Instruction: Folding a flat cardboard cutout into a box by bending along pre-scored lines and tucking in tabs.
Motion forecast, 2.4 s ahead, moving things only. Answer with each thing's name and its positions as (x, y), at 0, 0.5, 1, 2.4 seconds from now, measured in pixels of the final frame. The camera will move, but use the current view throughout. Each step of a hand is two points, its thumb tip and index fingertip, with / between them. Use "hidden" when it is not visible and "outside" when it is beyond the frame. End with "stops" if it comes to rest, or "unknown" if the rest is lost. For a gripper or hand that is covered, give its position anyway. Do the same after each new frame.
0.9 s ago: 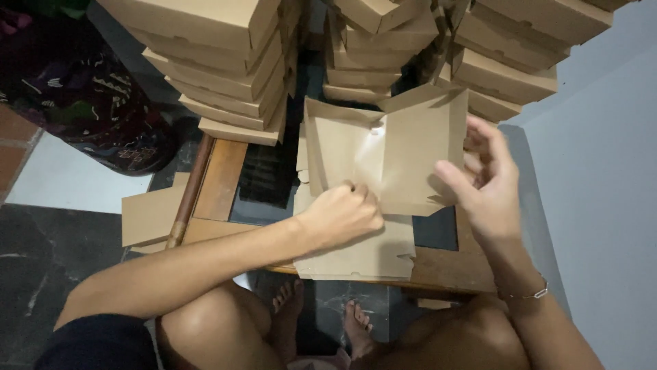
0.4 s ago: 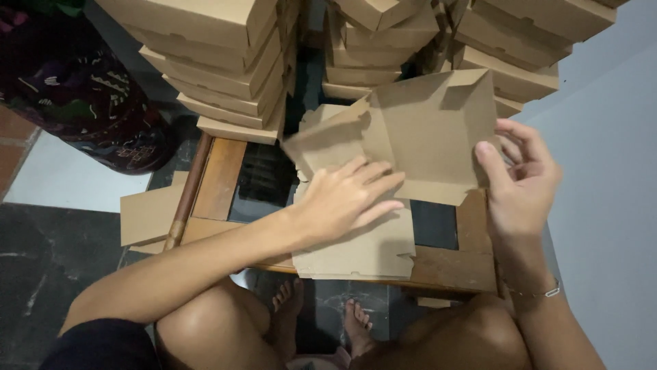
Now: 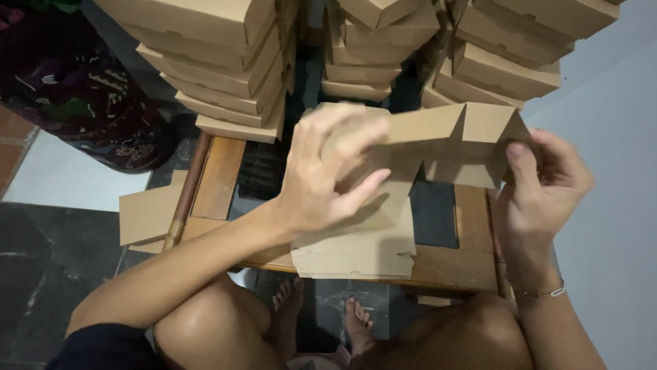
brown cardboard box: (411, 154) (409, 177) (397, 173) (389, 134)
left hand: (386, 169)/(381, 130) (394, 177)/(394, 133) (364, 134)/(377, 138) (319, 116)/(335, 95)
right hand: (515, 142)/(523, 131) (515, 131)/(524, 118) (501, 131)/(501, 107) (421, 164)/(419, 137)

